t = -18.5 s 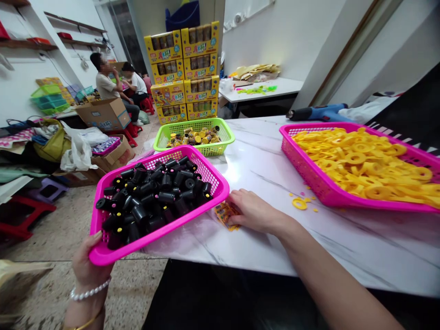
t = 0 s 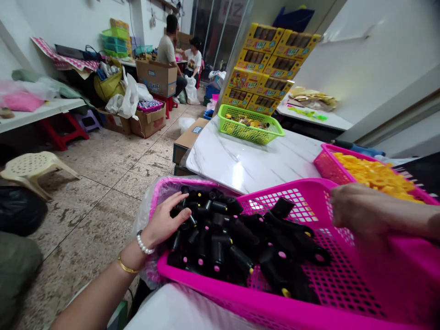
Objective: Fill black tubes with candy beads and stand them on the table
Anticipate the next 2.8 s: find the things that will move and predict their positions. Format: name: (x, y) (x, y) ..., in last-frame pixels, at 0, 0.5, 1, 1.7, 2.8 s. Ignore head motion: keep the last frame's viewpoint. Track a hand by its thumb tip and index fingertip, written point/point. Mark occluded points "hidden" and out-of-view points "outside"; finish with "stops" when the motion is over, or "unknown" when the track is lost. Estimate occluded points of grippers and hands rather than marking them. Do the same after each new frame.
pink plastic basket: hidden hidden hidden (332, 264) (365, 276)
left hand: (192, 210)/(188, 196) (195, 221)/(195, 200) (209, 218)/(199, 196) (215, 231)/(219, 222) (229, 220)/(221, 211)

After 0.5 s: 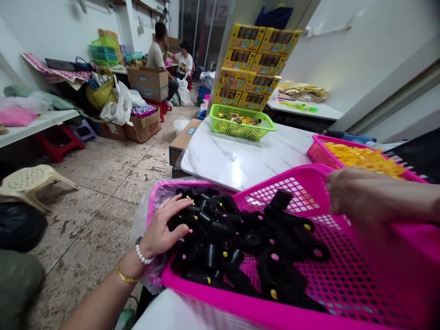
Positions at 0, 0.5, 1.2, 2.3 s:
pink plastic basket: hidden hidden (319, 254) (344, 262)
pile of black tubes: (241, 247) (239, 245) (234, 243) (231, 242)
left hand: (191, 222)/(191, 202) (205, 219)/(194, 198) (213, 231)/(216, 222) (223, 219)/(216, 211)

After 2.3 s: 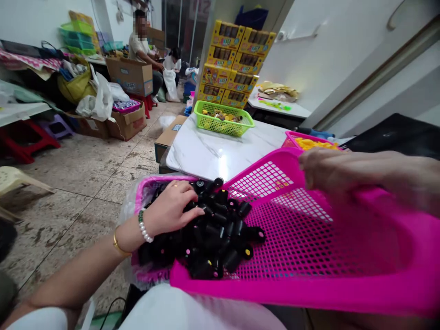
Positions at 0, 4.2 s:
pile of black tubes: (210, 229) (173, 226)
left hand: (205, 210)/(199, 203) (195, 243)/(199, 244)

